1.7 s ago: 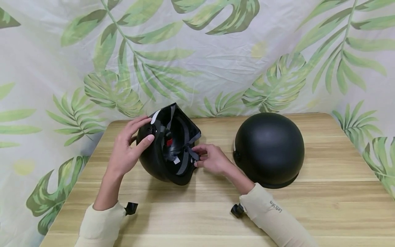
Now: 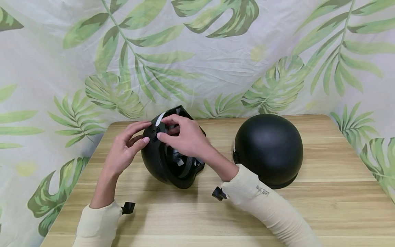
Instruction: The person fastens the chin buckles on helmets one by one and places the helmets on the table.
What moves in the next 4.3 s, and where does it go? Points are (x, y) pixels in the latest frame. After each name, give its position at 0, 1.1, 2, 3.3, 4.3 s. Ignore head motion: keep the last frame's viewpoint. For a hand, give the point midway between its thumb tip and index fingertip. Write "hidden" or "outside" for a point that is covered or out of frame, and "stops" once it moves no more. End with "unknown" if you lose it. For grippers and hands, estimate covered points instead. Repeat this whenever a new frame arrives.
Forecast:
black helmet with chin strap: (172, 148) (169, 144) (169, 140) (178, 140) (188, 143)
left hand: (144, 130) (145, 129) (149, 127) (150, 126) (161, 130)
right hand: (153, 129) (176, 118) (190, 122) (197, 127) (200, 130)

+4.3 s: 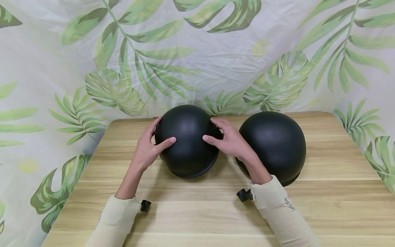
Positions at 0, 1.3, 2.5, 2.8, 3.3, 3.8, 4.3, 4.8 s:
black helmet with chin strap: (188, 141) (184, 145) (182, 148) stops
left hand: (161, 127) (160, 133) (177, 122) (192, 119) (211, 114) (223, 114) (227, 118) (233, 128)
right hand: (201, 128) (197, 135) (235, 127) (254, 124) (274, 126) (286, 126) (289, 127) (288, 132)

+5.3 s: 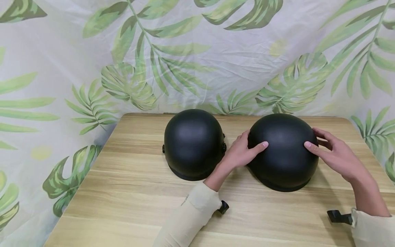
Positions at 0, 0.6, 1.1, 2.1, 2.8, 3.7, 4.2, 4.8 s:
black helmet with chin strap: (283, 152) (280, 148) (280, 147) (279, 143) (280, 142) (280, 139) (284, 138) (291, 139)
left hand: (250, 135) (249, 130) (250, 128) (248, 125) (251, 123) (252, 119) (254, 122) (267, 125)
right hand: (300, 135) (300, 134) (301, 133) (301, 129) (300, 131) (300, 132) (301, 129) (308, 127)

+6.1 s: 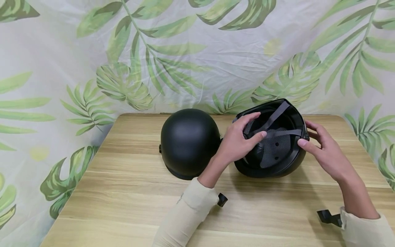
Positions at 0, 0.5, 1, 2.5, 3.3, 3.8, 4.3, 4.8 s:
black helmet with chin strap: (272, 139) (277, 137) (285, 136) (282, 138) stops
left hand: (254, 123) (240, 126) (240, 128) (235, 124) (220, 113) (227, 116) (231, 118) (236, 125)

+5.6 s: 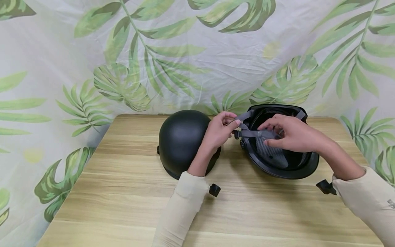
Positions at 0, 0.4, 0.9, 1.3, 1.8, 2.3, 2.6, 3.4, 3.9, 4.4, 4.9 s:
left hand: (231, 120) (233, 120) (237, 130) (235, 128) (235, 126) (231, 122) (229, 117) (229, 113) (231, 109) (236, 113) (238, 116)
right hand: (253, 137) (250, 141) (250, 141) (248, 146) (248, 142) (251, 138) (251, 137) (249, 136) (250, 129) (256, 125) (257, 127)

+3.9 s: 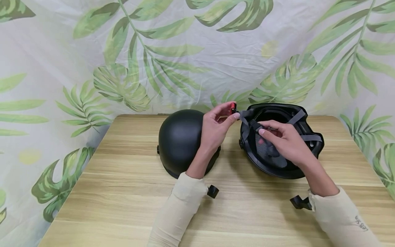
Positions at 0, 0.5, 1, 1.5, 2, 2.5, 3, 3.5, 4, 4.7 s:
left hand: (230, 109) (235, 112) (237, 115) (241, 118) (243, 119) (245, 123) (247, 125) (248, 127) (251, 128) (255, 128)
right hand: (249, 128) (255, 124) (256, 126) (262, 123) (262, 124) (263, 124) (262, 126) (260, 127) (260, 126) (263, 125)

